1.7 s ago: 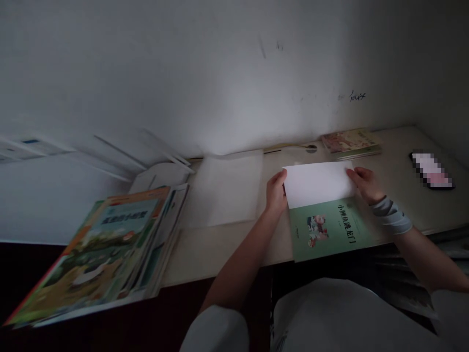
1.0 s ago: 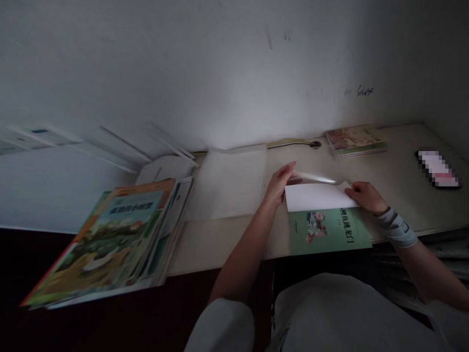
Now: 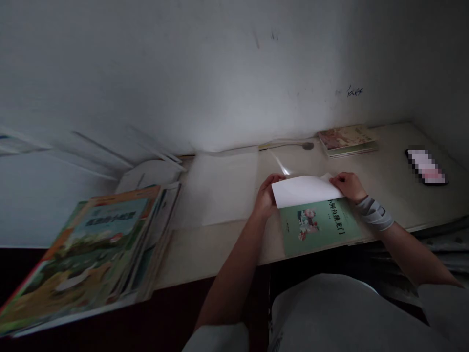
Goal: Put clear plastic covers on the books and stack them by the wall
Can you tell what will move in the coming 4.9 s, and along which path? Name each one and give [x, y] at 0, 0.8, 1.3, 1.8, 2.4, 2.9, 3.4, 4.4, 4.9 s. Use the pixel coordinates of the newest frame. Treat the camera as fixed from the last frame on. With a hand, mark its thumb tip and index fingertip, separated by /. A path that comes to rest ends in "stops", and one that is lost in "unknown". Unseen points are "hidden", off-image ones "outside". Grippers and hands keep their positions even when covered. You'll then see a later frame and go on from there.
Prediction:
green illustrated book: [314, 211] [321, 210] [320, 207] [321, 209] [320, 209] [317, 207] [314, 205] [314, 199] [316, 213]
clear plastic book cover: [306, 178] [314, 176] [315, 177] [315, 182] [314, 182] [313, 193] [314, 195] [314, 195] [316, 213]
left hand: [279, 175]/[281, 180] [287, 191]/[288, 191] [286, 186]/[289, 190] [291, 195]/[284, 186] [287, 187]/[282, 197] [284, 187]/[283, 193] [290, 194]/[284, 193] [281, 192]/[284, 188] [312, 196]/[308, 183]
right hand: [332, 178]/[337, 186] [333, 176]/[338, 184] [334, 173]/[340, 183] [333, 176]/[335, 182] [334, 178]/[337, 183] [335, 173]/[337, 174] [328, 172]/[335, 172] [334, 176]/[331, 175] [313, 196]/[306, 185]

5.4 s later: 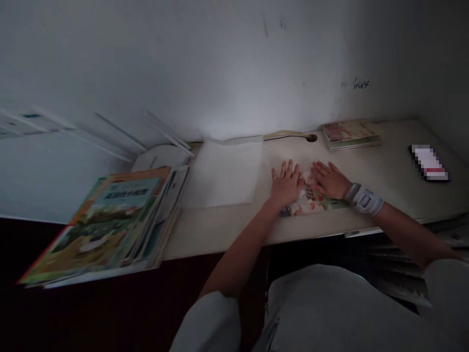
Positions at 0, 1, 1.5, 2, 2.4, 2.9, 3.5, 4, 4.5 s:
green illustrated book: [314, 196] [313, 207] [319, 208] [311, 198] [313, 197] [316, 202] [317, 203] [314, 199] [314, 197]
clear plastic book cover: [314, 196] [313, 207] [319, 202] [311, 193] [313, 193] [316, 197] stops
left hand: [305, 182]/[301, 168] [290, 255]/[300, 223] [282, 213]/[290, 205] [269, 173]/[277, 176] [294, 155]/[294, 159] [314, 162]/[307, 173] [281, 201]/[289, 198] [286, 226]/[296, 217] [304, 224]/[297, 218]
right hand: [313, 187]/[312, 171] [339, 226]/[328, 206] [360, 202]/[344, 190] [345, 165]/[330, 168] [348, 163]/[328, 164] [336, 159]/[329, 162] [340, 194]/[330, 194] [355, 220]/[341, 213] [308, 220]/[307, 202]

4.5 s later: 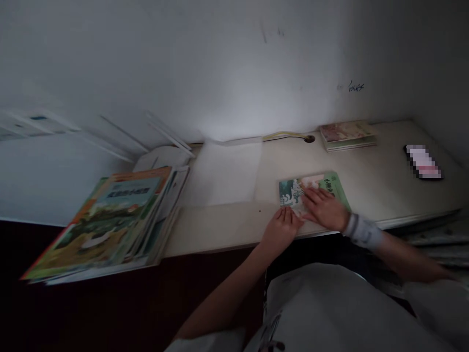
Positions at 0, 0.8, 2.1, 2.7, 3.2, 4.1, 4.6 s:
green illustrated book: [311, 196] [315, 207] [344, 101] [342, 131] [342, 131] [341, 132] [346, 132]
clear plastic book cover: [311, 196] [315, 207] [344, 101] [342, 131] [342, 131] [341, 132] [346, 132]
left hand: [301, 222]/[294, 217] [291, 240]/[298, 228] [321, 130]/[326, 122] [334, 150]/[335, 143] [334, 151]/[334, 144] [331, 149]/[332, 137] [246, 187]/[232, 178]
right hand: [305, 218]/[305, 201] [341, 230]/[333, 217] [365, 117]/[356, 111] [361, 143]/[355, 136] [359, 147]/[355, 138] unknown

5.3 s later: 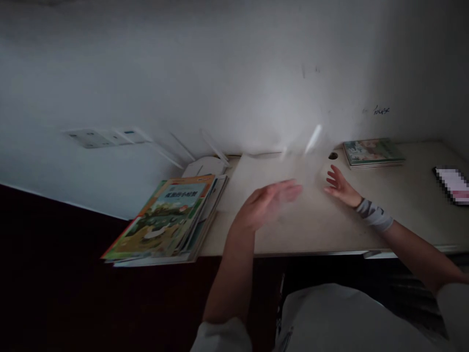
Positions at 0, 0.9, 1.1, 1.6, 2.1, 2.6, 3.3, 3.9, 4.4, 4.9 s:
clear plastic book cover: [287, 181] [330, 204] [333, 207] [354, 203] stops
light blue picture book: [164, 215] [164, 215] [164, 215] [164, 215] [173, 219] [270, 177] [310, 206] stops
left hand: [272, 185]/[292, 182] [317, 210]/[314, 194] [335, 223]/[326, 204] [307, 215]/[300, 197] [195, 227]/[184, 231] [253, 184]/[251, 196] [294, 207]/[297, 212] stops
right hand: [325, 190]/[330, 166] [355, 209]/[358, 187] [348, 219]/[349, 200] [352, 223]/[352, 202] [359, 223]/[356, 205] [349, 225]/[346, 210] [317, 234]/[319, 216] [319, 237]/[319, 221] [320, 233]/[319, 224] [328, 226]/[322, 224]

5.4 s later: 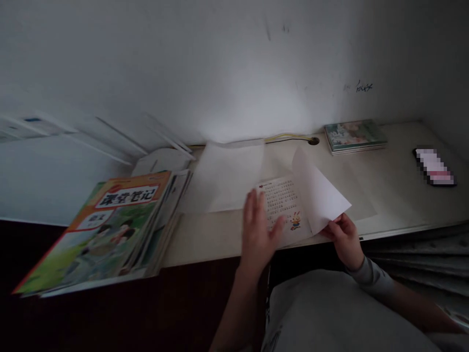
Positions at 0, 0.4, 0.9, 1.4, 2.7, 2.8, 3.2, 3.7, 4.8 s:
light blue picture book: [299, 203] [301, 201] [298, 200] [300, 200] [305, 201] [305, 202] [304, 203] [303, 202] [309, 206]
left hand: [284, 216]/[264, 191] [336, 224]/[333, 189] [328, 224]/[331, 203] [333, 219]/[334, 199] [341, 224]/[341, 206] [340, 223]/[340, 205] [341, 222]/[341, 203] [343, 221]/[343, 203] [333, 187]/[330, 173]
right hand: [330, 220]/[334, 225] [351, 214]/[344, 202] [350, 207]/[353, 194] [356, 205]/[353, 195] [352, 204]/[352, 204] [355, 201]/[353, 203] [343, 199]/[348, 188] [351, 195]/[350, 197] [337, 193]/[340, 178]

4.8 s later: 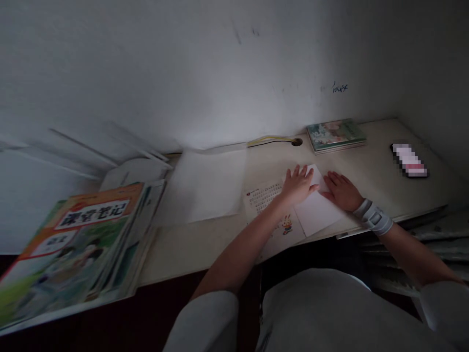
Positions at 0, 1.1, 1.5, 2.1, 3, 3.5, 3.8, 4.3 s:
clear plastic book cover: [321, 198] [321, 193] [325, 190] [311, 182] [304, 182] [306, 180] [306, 182] [301, 193]
light blue picture book: [293, 208] [292, 208] [294, 205] [310, 199] [303, 197] [304, 199] [304, 201] [300, 199]
left hand: [317, 188]/[314, 174] [313, 165]/[303, 170] [305, 168]/[301, 169] [289, 180]/[289, 178] [274, 180]/[274, 186] [338, 183]/[336, 184] [338, 179]/[335, 180] [280, 177]/[257, 158]
right hand: [322, 193]/[324, 178] [330, 186]/[334, 171] [352, 180]/[347, 175] [333, 179]/[331, 178] [332, 165]/[333, 173] [336, 175]/[331, 174] [336, 179]/[335, 183] [328, 187]/[325, 182]

